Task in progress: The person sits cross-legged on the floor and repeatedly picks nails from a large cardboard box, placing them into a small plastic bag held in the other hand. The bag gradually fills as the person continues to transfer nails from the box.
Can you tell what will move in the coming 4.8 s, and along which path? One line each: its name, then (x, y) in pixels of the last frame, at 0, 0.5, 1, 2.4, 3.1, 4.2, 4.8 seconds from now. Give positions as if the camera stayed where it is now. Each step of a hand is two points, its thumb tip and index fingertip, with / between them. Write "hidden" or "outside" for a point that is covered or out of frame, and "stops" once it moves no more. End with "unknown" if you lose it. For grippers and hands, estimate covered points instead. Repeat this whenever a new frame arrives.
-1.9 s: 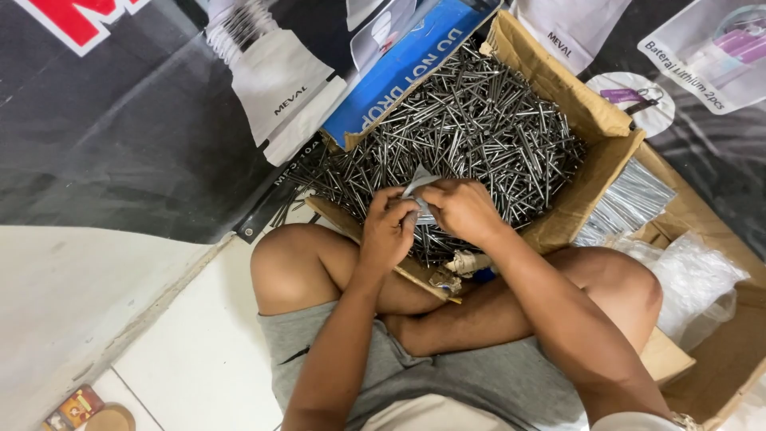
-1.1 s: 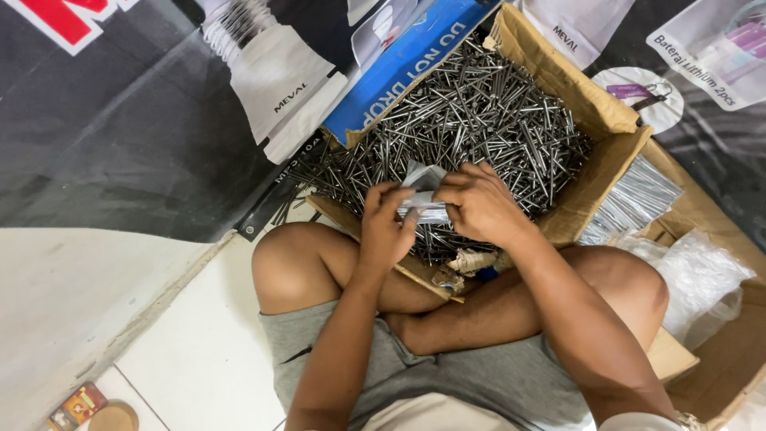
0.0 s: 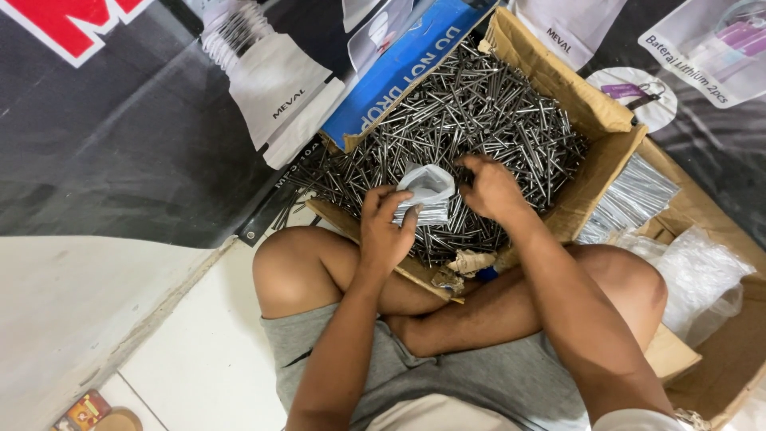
right hand: (462, 194)/(453, 167) (460, 186)/(454, 176) (465, 180)/(464, 177) (465, 195)/(466, 179) (466, 191)/(466, 184) (436, 193)/(435, 188) (436, 204)/(431, 199)

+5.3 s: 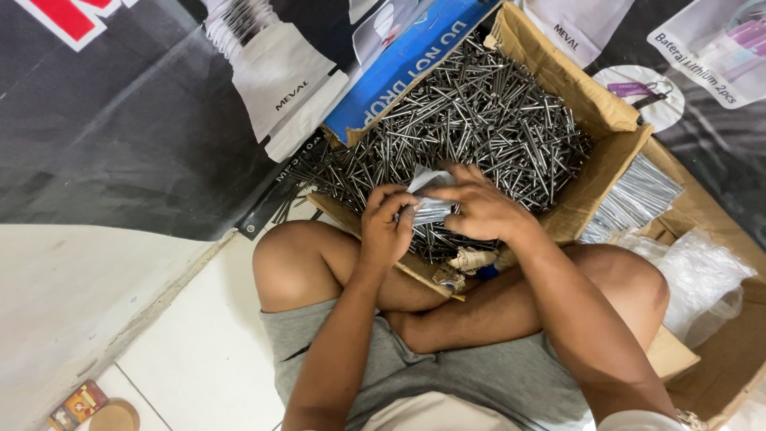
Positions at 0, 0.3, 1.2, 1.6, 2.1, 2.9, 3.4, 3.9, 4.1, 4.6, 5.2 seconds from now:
few steel nails: hidden hidden hidden hidden hidden hidden (474, 158) (459, 172) (447, 160) (445, 174) (438, 198)
right hand: (446, 225)/(421, 197) (448, 203)/(435, 197) (460, 205)/(447, 172) (451, 201)/(444, 195) (462, 199)/(454, 192) (463, 193)/(453, 176) (478, 166)/(473, 155) (455, 177)/(457, 167) (452, 178)/(448, 149) (446, 186)/(445, 173) (443, 203)/(430, 199)

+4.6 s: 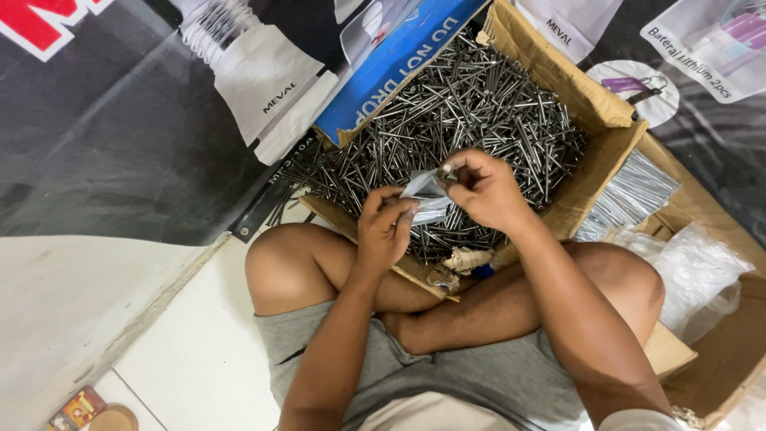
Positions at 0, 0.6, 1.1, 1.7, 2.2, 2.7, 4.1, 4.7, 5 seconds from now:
few steel nails: (444, 175) (437, 198) (446, 174) hidden hidden hidden hidden hidden hidden
right hand: (445, 187)/(444, 174) (443, 204)/(429, 199) (447, 182)/(438, 169) (425, 198)/(428, 188) (439, 196)/(433, 187) (453, 187)/(445, 178) (466, 194)/(465, 189) (475, 173)/(471, 166) (482, 164)/(477, 152)

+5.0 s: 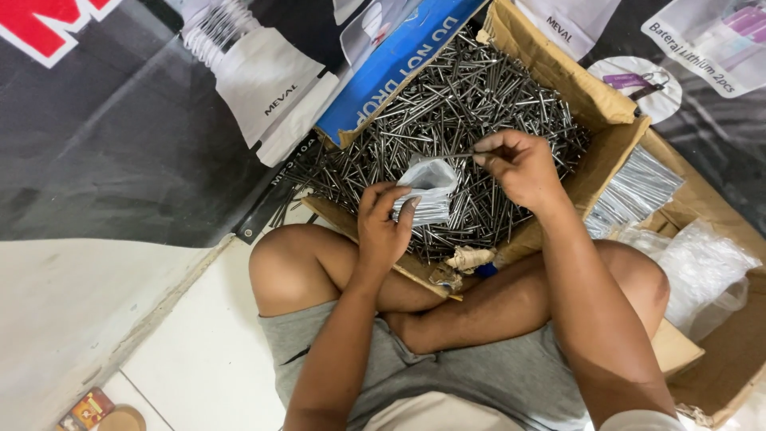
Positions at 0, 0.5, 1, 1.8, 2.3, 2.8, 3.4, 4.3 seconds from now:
steel nail: hidden hidden hidden hidden hidden (486, 147) (456, 169) hidden
left hand: (413, 198)/(408, 189) (404, 199)/(408, 193) (411, 207)/(417, 204) (407, 200)/(410, 196) stops
right hand: (482, 160)/(477, 149) (462, 165)/(462, 157) (431, 199)/(424, 194) (466, 178)/(460, 167) (472, 194)/(474, 196) (492, 149)/(491, 140) (466, 166)/(464, 148) (447, 181)/(441, 176)

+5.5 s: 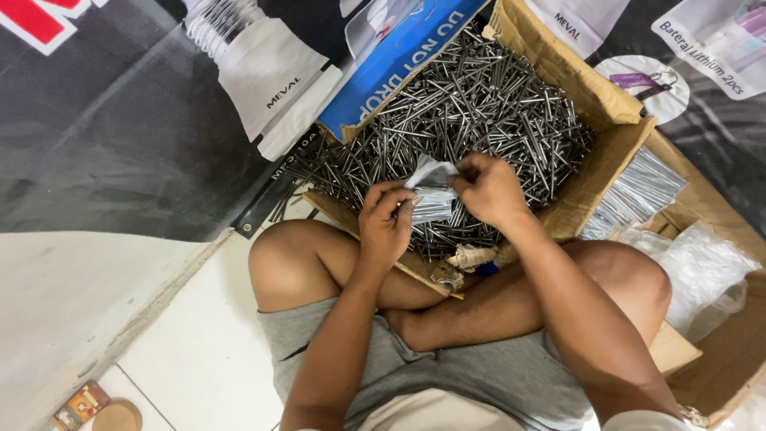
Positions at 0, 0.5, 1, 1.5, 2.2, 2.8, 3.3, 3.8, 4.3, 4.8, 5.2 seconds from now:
steel nail: hidden hidden hidden hidden hidden (476, 160) (526, 128) (456, 170) hidden hidden hidden
right hand: (450, 191)/(451, 177) (460, 179)/(454, 162) (469, 199)/(463, 178) (476, 197)/(475, 197) (472, 203)/(476, 198) (473, 176)/(472, 162) (517, 128)/(528, 118) (461, 174)/(463, 161) (439, 187)/(438, 178) (440, 192)/(436, 184) (468, 168)/(465, 154)

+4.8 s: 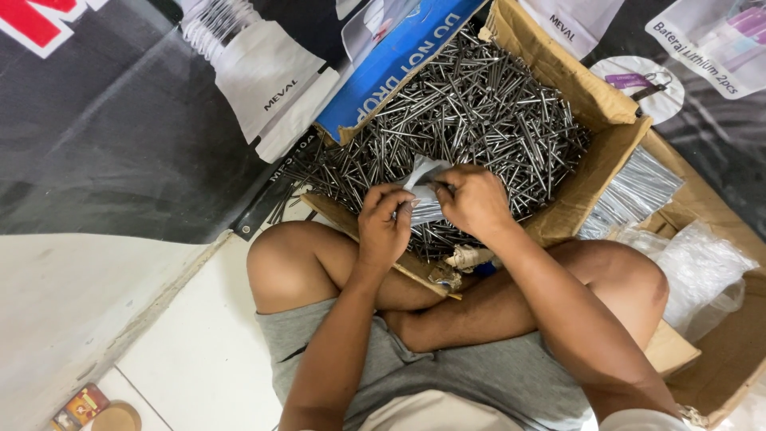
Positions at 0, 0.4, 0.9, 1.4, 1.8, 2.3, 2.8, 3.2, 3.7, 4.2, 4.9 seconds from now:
steel nail: hidden hidden hidden hidden (499, 142) (445, 174) hidden hidden hidden hidden hidden
left hand: (406, 197)/(412, 195) (407, 196)/(410, 195) (407, 194)/(406, 194) (413, 197)/(412, 186) (409, 198)/(413, 193) (412, 198)/(414, 193) (410, 199)/(414, 195) (411, 199)/(413, 194) (413, 193)/(399, 182) (404, 187)/(404, 180) (401, 193)/(398, 186)
right hand: (434, 190)/(430, 182) (462, 166)/(459, 152) (462, 201)/(461, 191) (477, 204)/(477, 204) (502, 151)/(504, 137) (462, 170)/(459, 162) (434, 184)/(429, 177) (445, 184)/(433, 176) (444, 187)/(444, 178) (454, 193)/(454, 179) (448, 185)/(445, 176)

